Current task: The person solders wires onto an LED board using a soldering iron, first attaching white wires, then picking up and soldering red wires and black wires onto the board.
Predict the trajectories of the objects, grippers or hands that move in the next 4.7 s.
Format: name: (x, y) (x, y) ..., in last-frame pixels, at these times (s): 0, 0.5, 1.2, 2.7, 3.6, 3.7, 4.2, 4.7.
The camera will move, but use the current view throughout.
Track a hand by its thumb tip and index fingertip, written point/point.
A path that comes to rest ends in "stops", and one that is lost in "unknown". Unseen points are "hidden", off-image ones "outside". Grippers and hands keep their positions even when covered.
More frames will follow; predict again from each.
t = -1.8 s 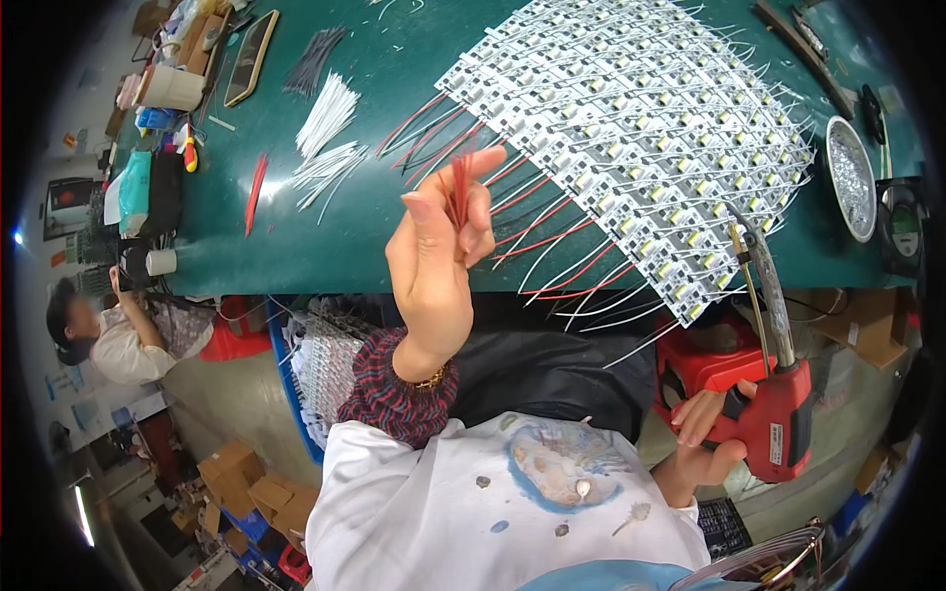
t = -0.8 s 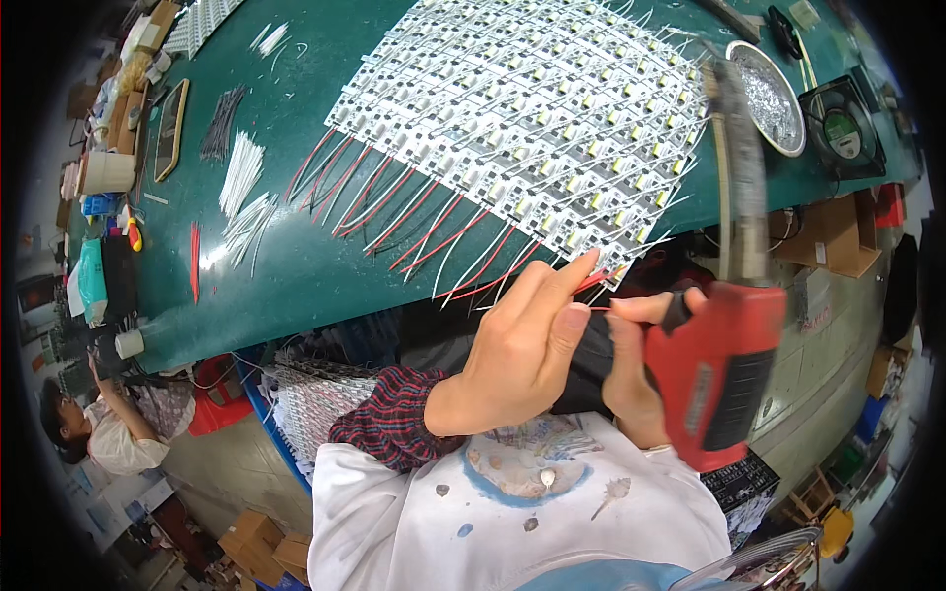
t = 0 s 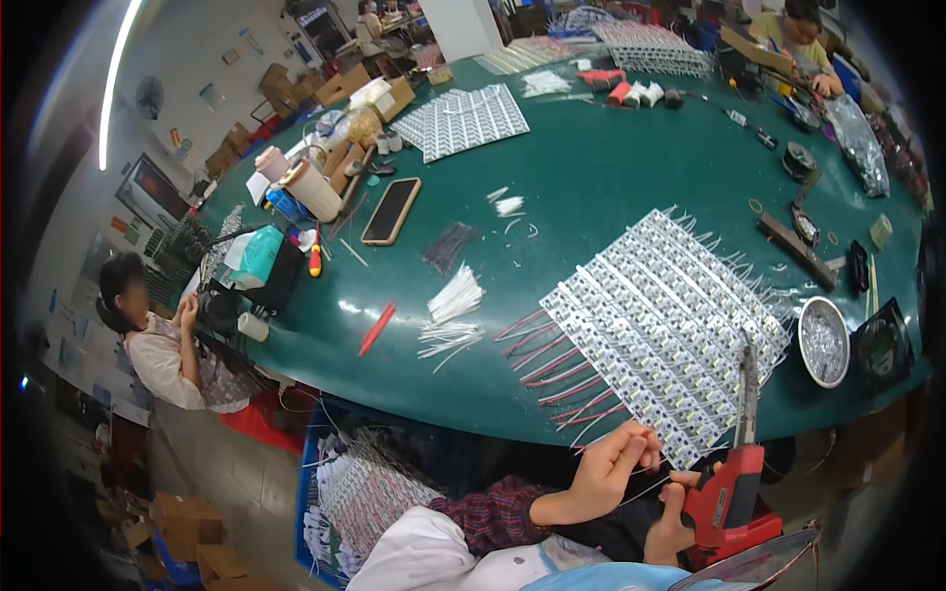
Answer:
red soldering gun: (739, 473) (731, 454) (741, 471) (731, 557) (718, 565) (722, 561) (730, 555) (739, 567)
bunch of red wires: (650, 437) (681, 466) (517, 356) (639, 449) (645, 449) (645, 449) (637, 457) (656, 460)
left hand: (641, 439)/(656, 442) (652, 479)/(674, 458) (487, 367)/(505, 360) (631, 454)/(626, 458) (636, 455)/(630, 459) (636, 456)/(629, 460) (622, 464)/(618, 464) (646, 466)/(646, 467)
right hand: (673, 484)/(719, 459) (678, 473)/(681, 473) (686, 486)/(722, 465) outside/(698, 548) outside outside outside/(697, 548) outside/(704, 565)

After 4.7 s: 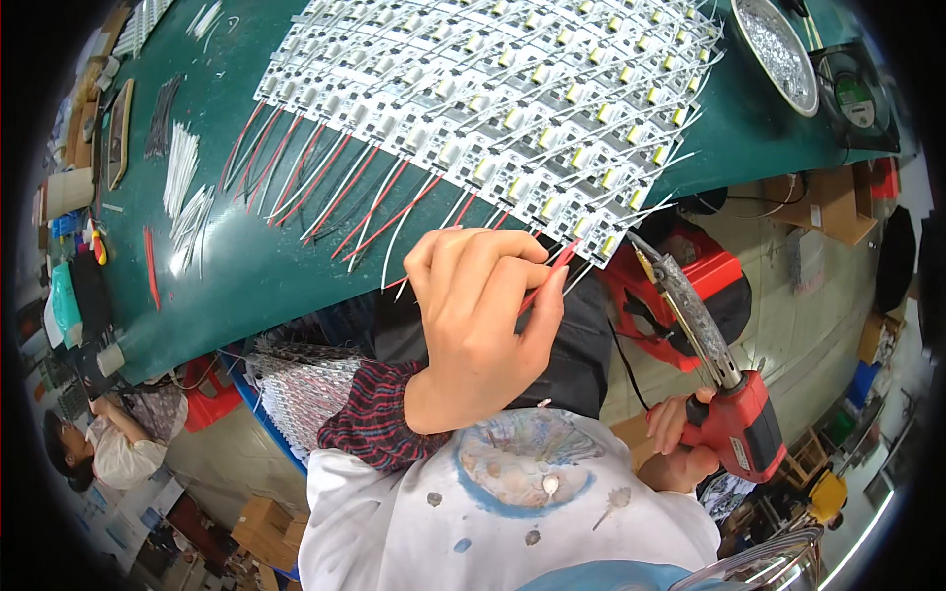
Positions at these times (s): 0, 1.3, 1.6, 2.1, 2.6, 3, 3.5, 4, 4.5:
red soldering gun: (739, 402) (738, 411) (725, 411) (724, 414) (742, 400) (719, 212) (714, 232) (737, 207) (754, 206)
white LED board panel: (503, 81) (503, 81) (503, 81) (503, 81) (503, 81) (507, 51) (507, 45) (515, 47) (507, 53)
bunch of red wires: (559, 262) (557, 276) (579, 281) (583, 282) (582, 280) (241, 81) (291, 57) (294, 82) (289, 84)
left hand: (547, 272)/(545, 280) (547, 289)/(541, 298) (563, 294)/(561, 298) (568, 296)/(560, 300) (559, 291)/(557, 296) (231, 91)/(229, 92) (287, 69)/(286, 80) (290, 99)/(297, 107) (291, 96)/(301, 103)
right hand: (707, 479)/(689, 394) (695, 479)/(684, 399) (693, 473)/(687, 420) (689, 475)/(681, 426) (693, 428)/(671, 390) (623, 245)/(659, 241) (617, 251)/(700, 244) (675, 239)/(719, 224) (676, 228)/(710, 211)

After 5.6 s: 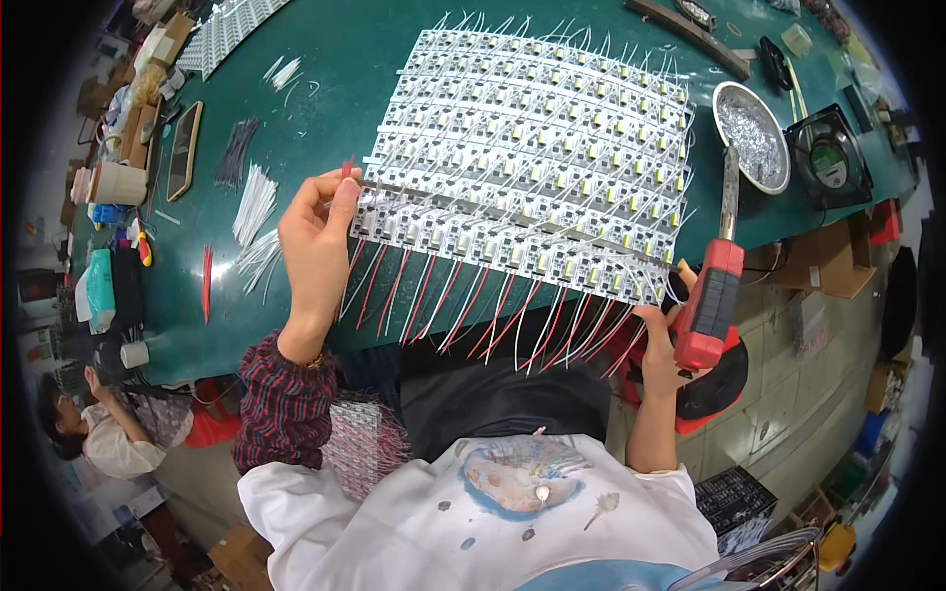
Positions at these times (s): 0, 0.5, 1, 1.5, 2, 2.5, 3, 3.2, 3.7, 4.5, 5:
red soldering gun: (720, 269) (721, 286) (719, 290) (720, 300) (721, 306) (722, 302) (723, 305) (723, 304) (723, 309) (713, 296) (723, 315)
white LED board panel: (532, 155) (523, 162) (523, 164) (517, 169) (510, 173) (512, 173) (511, 176) (510, 176) (508, 176) (501, 178) (504, 184)
bunch of red wires: (347, 170) (346, 201) (367, 232) (367, 256) (377, 260) (387, 263) (377, 281) (381, 284) (367, 296) (276, 99) (415, 337)
thin white board strip: (510, 222) (508, 234) (513, 243) (512, 255) (513, 265) (518, 270) (517, 286) (520, 292) (515, 309) (323, 48) (313, 103)
left hand: (350, 183)/(357, 184) (349, 214)/(354, 213) (362, 241)/(357, 243) (362, 263)/(358, 263) (366, 267)/(362, 267) (379, 269)/(373, 266) (371, 282)/(364, 273) (371, 287)/(366, 279) (362, 292)/(359, 295) (272, 100)/(286, 107) (400, 333)/(403, 341)
right hand: (638, 303)/(699, 279) (636, 298)/(695, 287) (649, 295)/(683, 286) (656, 303)/(680, 290) (658, 295)/(672, 294) (661, 295)/(678, 287) (661, 295)/(676, 286) (663, 294)/(678, 287) (660, 300)/(672, 295) (650, 301)/(660, 276) (653, 309)/(683, 281)

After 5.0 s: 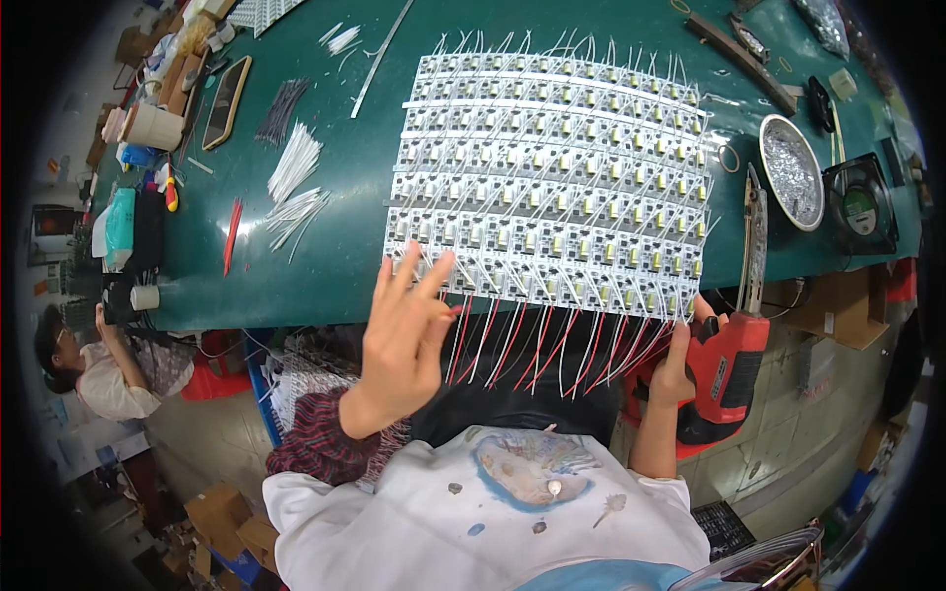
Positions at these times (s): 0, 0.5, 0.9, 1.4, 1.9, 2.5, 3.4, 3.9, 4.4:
red soldering gun: (742, 340) (718, 395) (702, 397) (822, 393) (687, 229) (618, 211) (662, 238) (703, 199) (708, 232)
white LED board panel: (553, 180) (570, 191) (575, 185) (554, 183) stops
bunch of red wires: (449, 313) (399, 250) (381, 204) (344, 205) (386, 199) (387, 206) (385, 203) (232, 210) hidden
bunch of black wires: (281, 111) (281, 111) (281, 111) (281, 111) (281, 111) (281, 111) (281, 111) (281, 111) (302, 108)
left hand: (435, 306)/(436, 316) (397, 251)/(406, 256) (381, 216)/(389, 211) (361, 218)/(362, 215) (411, 214)/(398, 229) (408, 219)/(397, 227) (408, 215)/(399, 224) (245, 221)/(238, 229) (290, 104)/(288, 93)
right hand: (677, 324)/(709, 301) (658, 371)/(671, 363) (630, 404)/(650, 382) (740, 436)/(804, 344) (671, 306)/(660, 263) (628, 287)/(612, 261) (678, 312)/(650, 261) (717, 294)/(675, 228) (709, 326)/(691, 255)

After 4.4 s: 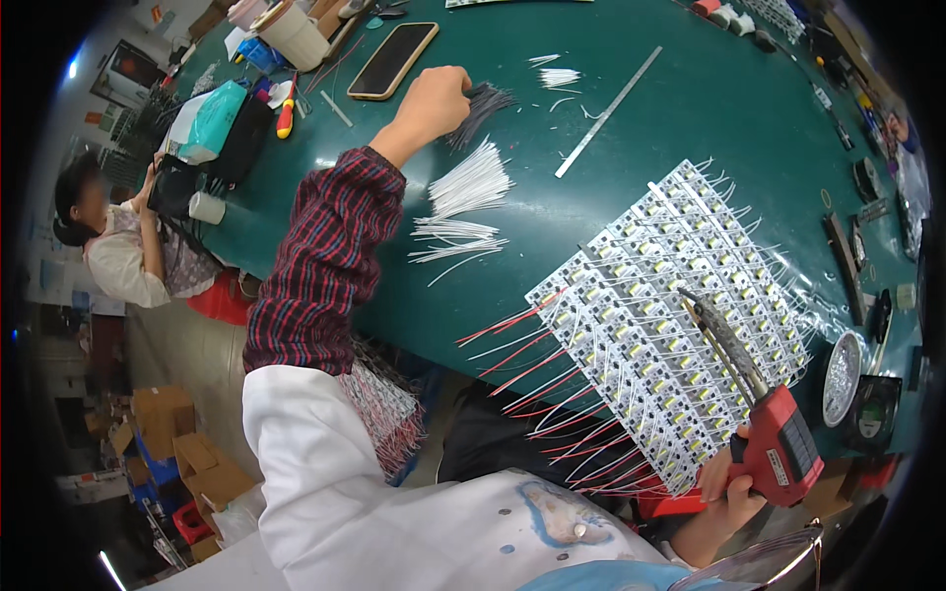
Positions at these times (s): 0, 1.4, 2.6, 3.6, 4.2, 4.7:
red soldering gun: (773, 417) (775, 441) (774, 448) (727, 379) (708, 373) (716, 369)
bunch of black wires: (479, 112) (559, 188) (547, 179) (538, 290) (537, 295) (550, 301)
left hand: (462, 98)/(464, 84) (527, 183)/(523, 174) (545, 171)/(538, 180) (554, 284)/(536, 288) (553, 293)/(535, 297) unknown
right hand: (745, 485)/(751, 424) (743, 502)/(746, 443) (741, 506)/(742, 448) (712, 470)/(713, 400) (692, 454)/(696, 398) (708, 448)/(693, 398)

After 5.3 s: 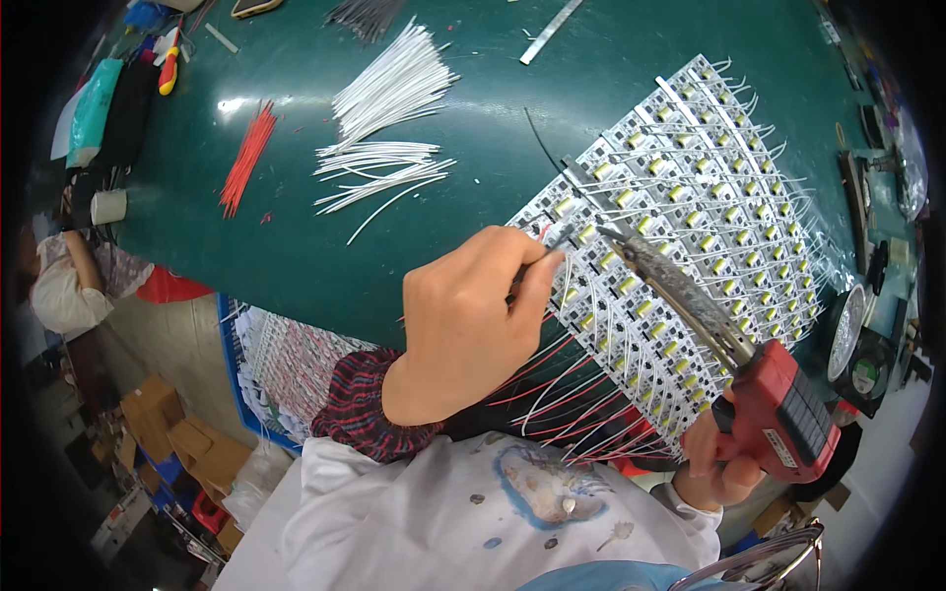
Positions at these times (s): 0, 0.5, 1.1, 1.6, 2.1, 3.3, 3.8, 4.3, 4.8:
red soldering gun: (764, 374) (731, 367) (734, 365) (768, 378) (760, 408) (757, 407) (757, 425) (730, 424) (722, 421)
bunch of black wires: (544, 254) (530, 259) (532, 258) (531, 248) (579, 276) (571, 272) (611, 295) (575, 298) (578, 294)
left hand: (549, 257)/(532, 269) (538, 258)/(523, 268) (540, 256)/(524, 268) (523, 251)/(517, 256) (574, 284)/(564, 288) (570, 280)/(555, 295) (599, 305)/(590, 314) (577, 303)/(563, 307) (579, 300)/(566, 306)
right hand: (742, 483)/(724, 380) (717, 462)/(714, 383) (728, 446)/(714, 382) (738, 491)/(725, 386) (728, 502)/(728, 407) (721, 517)/(699, 427) (731, 505)/(720, 421) (706, 531)/(692, 436) (695, 523)/(683, 436)

